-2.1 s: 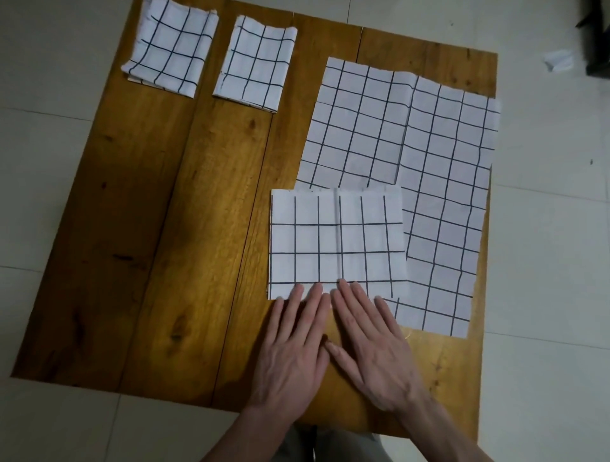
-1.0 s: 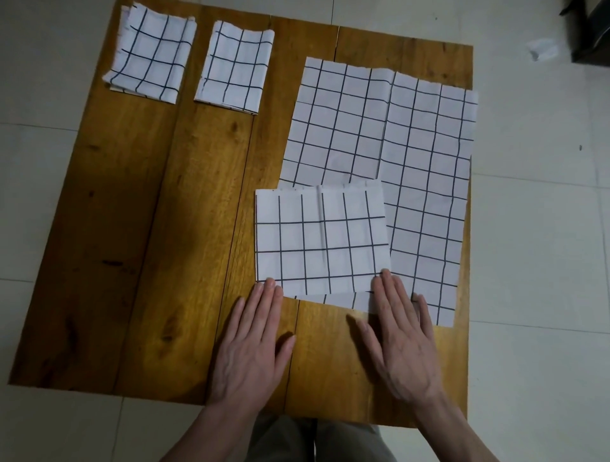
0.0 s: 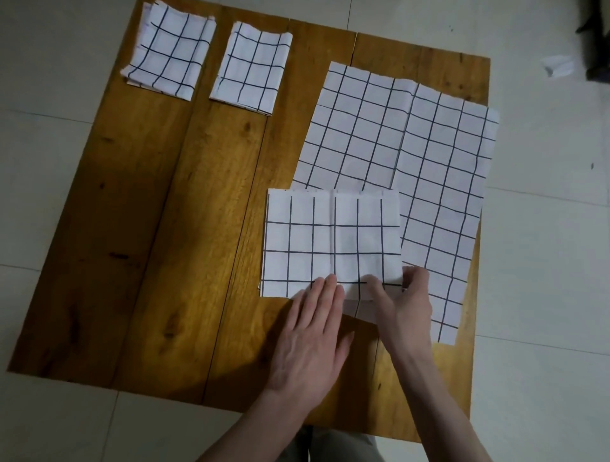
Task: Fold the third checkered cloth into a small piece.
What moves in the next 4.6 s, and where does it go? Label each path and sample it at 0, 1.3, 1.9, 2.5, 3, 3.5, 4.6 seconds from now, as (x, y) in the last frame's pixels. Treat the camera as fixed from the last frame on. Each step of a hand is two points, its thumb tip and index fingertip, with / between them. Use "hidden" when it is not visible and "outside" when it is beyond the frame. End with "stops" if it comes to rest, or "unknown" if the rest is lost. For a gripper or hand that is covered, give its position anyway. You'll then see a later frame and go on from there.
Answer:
white checkered cloth, small folded: (333, 243) (312, 248) (308, 246) (314, 247) (324, 238) (325, 237) (328, 237)
left hand: (349, 330)/(333, 285) (278, 307)/(269, 268) (292, 315)/(292, 277) (293, 305)/(288, 275) (302, 276)/(288, 238) (312, 312)/(299, 271) (308, 291)/(299, 268)
right hand: (369, 275)/(394, 271) (295, 298)/(297, 250) (307, 278)/(302, 241) (349, 225)/(351, 203) (370, 258)/(384, 238) (309, 306)/(313, 267) (360, 293)/(370, 269)

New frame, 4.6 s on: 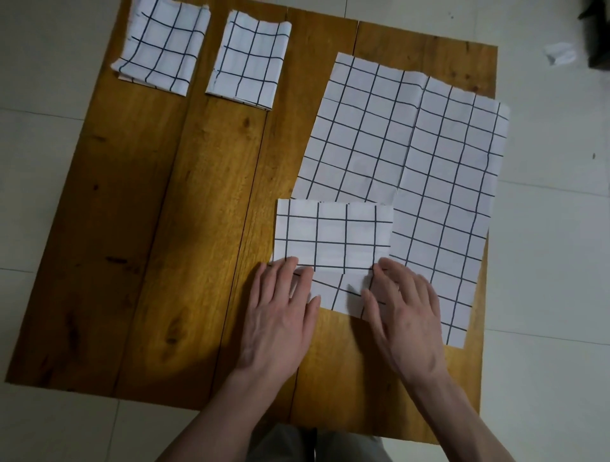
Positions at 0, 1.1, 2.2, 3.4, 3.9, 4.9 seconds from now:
white checkered cloth, small folded: (333, 236) (333, 255) (326, 247) hidden hidden hidden
left hand: (313, 293)/(303, 269) (316, 261)/(299, 237) (299, 236)/(304, 233) unknown
right hand: (367, 294)/(376, 269) (354, 244)/(357, 238) (349, 242)/(351, 243) unknown

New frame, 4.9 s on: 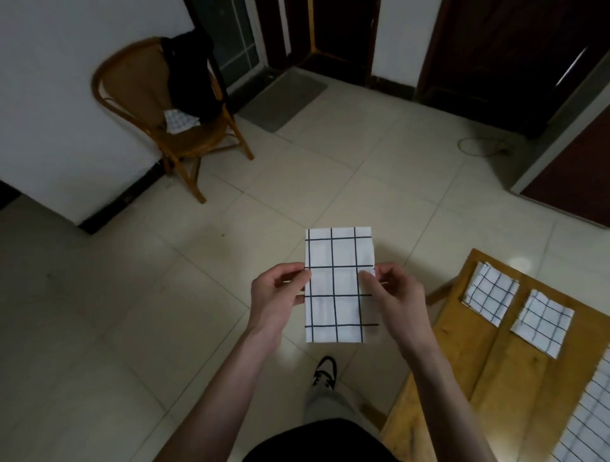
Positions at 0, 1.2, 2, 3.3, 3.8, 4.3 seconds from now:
white checkered cloth, small folded: (340, 285) (419, 110) (531, 97) outside outside outside
left hand: (309, 274)/(306, 266) (410, 92)/(413, 90) (519, 86)/(529, 83) outside outside outside
right hand: (365, 275)/(367, 283) (441, 109)/(439, 116) (559, 94)/(555, 99) outside outside outside

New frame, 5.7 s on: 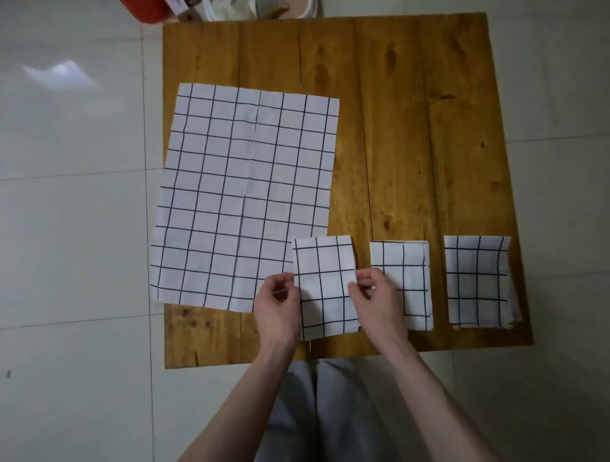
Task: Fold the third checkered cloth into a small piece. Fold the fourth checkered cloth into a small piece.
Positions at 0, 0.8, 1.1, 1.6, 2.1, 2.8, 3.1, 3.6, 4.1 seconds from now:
left hand: (288, 283)/(291, 274) (272, 295)/(269, 273) (344, 375)/(346, 299) unknown
right hand: (352, 282)/(354, 273) (372, 312)/(381, 276) outside/(602, 314) unknown

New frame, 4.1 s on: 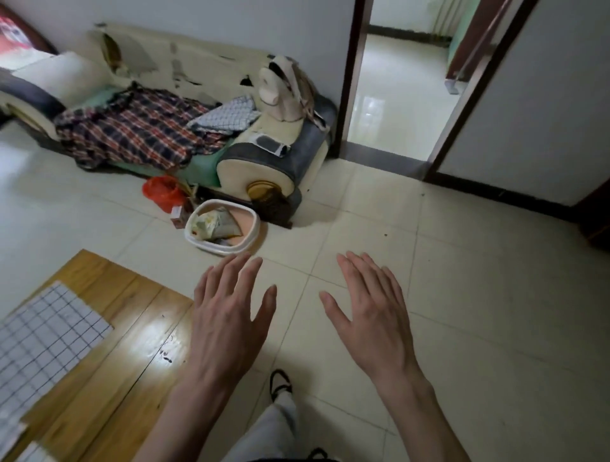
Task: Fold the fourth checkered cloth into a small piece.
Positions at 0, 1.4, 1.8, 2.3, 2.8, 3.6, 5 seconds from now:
left hand: (271, 290)/(254, 260) (101, 139)/(82, 141) (47, 147)/(24, 161) outside outside (20, 343)/(13, 362) (61, 330)/(50, 341)
right hand: (327, 291)/(343, 255) (125, 120)/(119, 111) (62, 127)/(44, 122) outside outside (19, 326)/outside (59, 312)/(42, 325)

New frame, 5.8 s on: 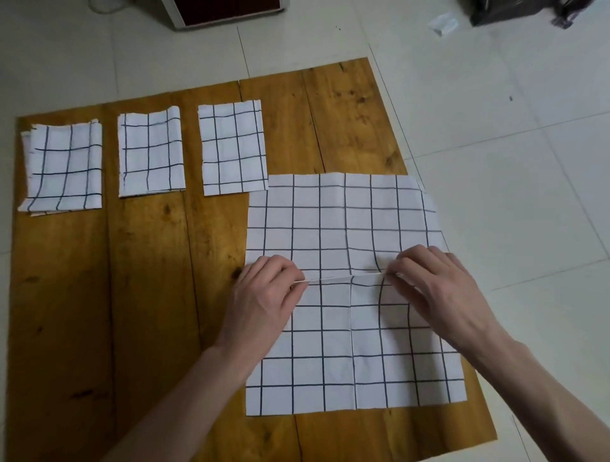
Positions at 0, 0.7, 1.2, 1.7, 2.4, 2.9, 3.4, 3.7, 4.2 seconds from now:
white checkered cloth, large: (351, 277) (299, 125) (278, 172) (283, 238) (279, 241) stops
left hand: (302, 281)/(300, 279) (132, 112)/(155, 85) (187, 279)/(219, 237) (196, 359)/(228, 304) (295, 364)/(269, 305) (272, 358)/(248, 310) (244, 364)/(221, 320) (245, 361)/(222, 319) (312, 326)/(294, 283)
right hand: (394, 274)/(393, 273) (430, 40)/(409, 9) (385, 228)/(364, 213) (398, 291)/(379, 260) (279, 357)/(288, 301) (286, 355)/(295, 300) (342, 325)/(358, 280) (365, 308)/(385, 269) (372, 286)/(382, 262)

